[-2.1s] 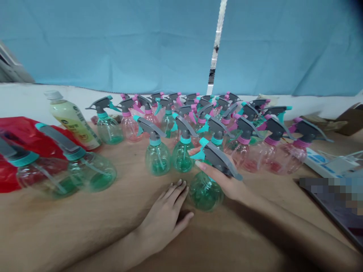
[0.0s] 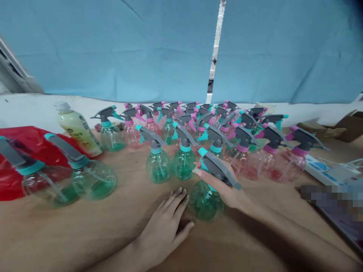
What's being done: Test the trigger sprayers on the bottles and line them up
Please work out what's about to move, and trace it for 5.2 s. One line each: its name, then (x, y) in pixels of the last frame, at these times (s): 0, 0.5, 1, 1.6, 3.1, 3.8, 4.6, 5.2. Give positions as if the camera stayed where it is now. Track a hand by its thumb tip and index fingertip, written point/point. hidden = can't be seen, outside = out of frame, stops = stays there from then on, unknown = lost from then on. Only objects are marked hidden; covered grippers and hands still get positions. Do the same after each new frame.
right hand: (198, 175)/(197, 167) (198, 174)/(194, 165) (198, 176)/(193, 165) (198, 175)/(194, 165) (198, 176)/(194, 164) (199, 176)/(194, 164) (198, 176)/(195, 164) (200, 172)/(202, 177)

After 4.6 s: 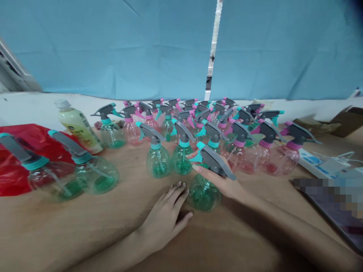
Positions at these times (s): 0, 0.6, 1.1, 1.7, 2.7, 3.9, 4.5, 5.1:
right hand: (195, 169)/(193, 158) (197, 165)/(200, 170) (197, 168)/(194, 160) (198, 169)/(192, 159) stops

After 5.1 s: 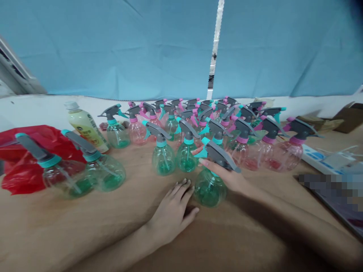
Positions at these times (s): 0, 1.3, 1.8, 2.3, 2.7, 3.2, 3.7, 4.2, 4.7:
green spray bottle with grey and teal trigger: (212, 179) (212, 179) (213, 179) (215, 181) (214, 180) (214, 180) (187, 186) (131, 186) (137, 165)
left hand: (197, 210)/(195, 190) (197, 210)/(195, 189) (197, 209)/(195, 189) (197, 209)/(195, 190) (197, 209)/(195, 190) (197, 208)/(195, 188) (180, 202)/(169, 177) (139, 198)/(126, 181) (137, 175)/(124, 161)
right hand: (202, 162)/(197, 154) (201, 162)/(196, 155) (201, 160)/(199, 158) (203, 163)/(204, 163) (203, 163)/(199, 157) (204, 163)/(198, 155) (176, 168)/(174, 155) (104, 171)/(112, 153) (141, 135)/(142, 122)

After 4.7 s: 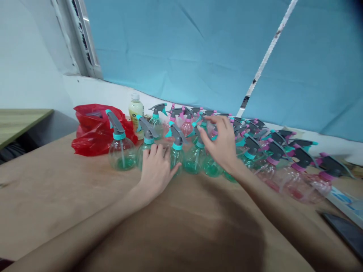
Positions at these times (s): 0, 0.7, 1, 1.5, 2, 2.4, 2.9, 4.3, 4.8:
green spray bottle with grey and teal trigger: (195, 152) (197, 159) (205, 181) (236, 199) (252, 198) (246, 191) stops
left hand: (179, 162)/(170, 148) (187, 176)/(183, 158) (210, 204)/(197, 169) (250, 227)/(242, 189) (226, 215)/(223, 186) (220, 207)/(220, 184) (219, 201)/(221, 189) stops
right hand: (201, 130)/(204, 120) (200, 137)/(200, 129) (214, 158)/(212, 148) (262, 208)/(251, 170) (259, 177)/(252, 170) (251, 172)/(244, 167) (246, 170)/(240, 172) (246, 174)/(241, 157) (245, 174)/(239, 160)

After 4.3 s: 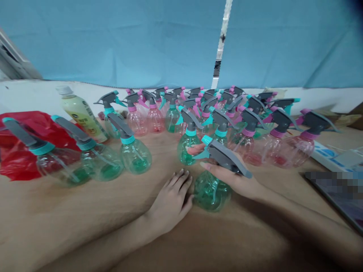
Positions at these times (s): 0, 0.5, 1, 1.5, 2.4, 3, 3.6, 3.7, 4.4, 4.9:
right hand: (203, 166)/(194, 147) (204, 165)/(195, 150) (202, 164)/(197, 159) (207, 157)/(208, 168) (208, 161)/(200, 156) (207, 161)/(200, 156) (207, 161)/(201, 156) (206, 160)/(200, 157) (211, 157)/(206, 162) (207, 161)/(200, 157)

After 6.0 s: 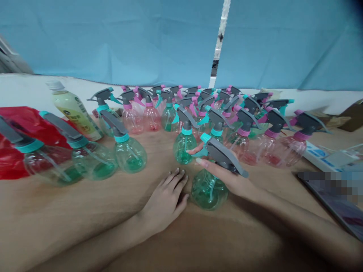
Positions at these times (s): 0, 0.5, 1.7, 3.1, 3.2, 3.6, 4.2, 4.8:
right hand: (199, 163)/(192, 153) (200, 162)/(193, 154) (200, 158)/(196, 154) (201, 158)/(195, 155) (200, 158)/(196, 156) (200, 158)/(195, 153) (201, 158)/(201, 162) (196, 166)/(194, 149)

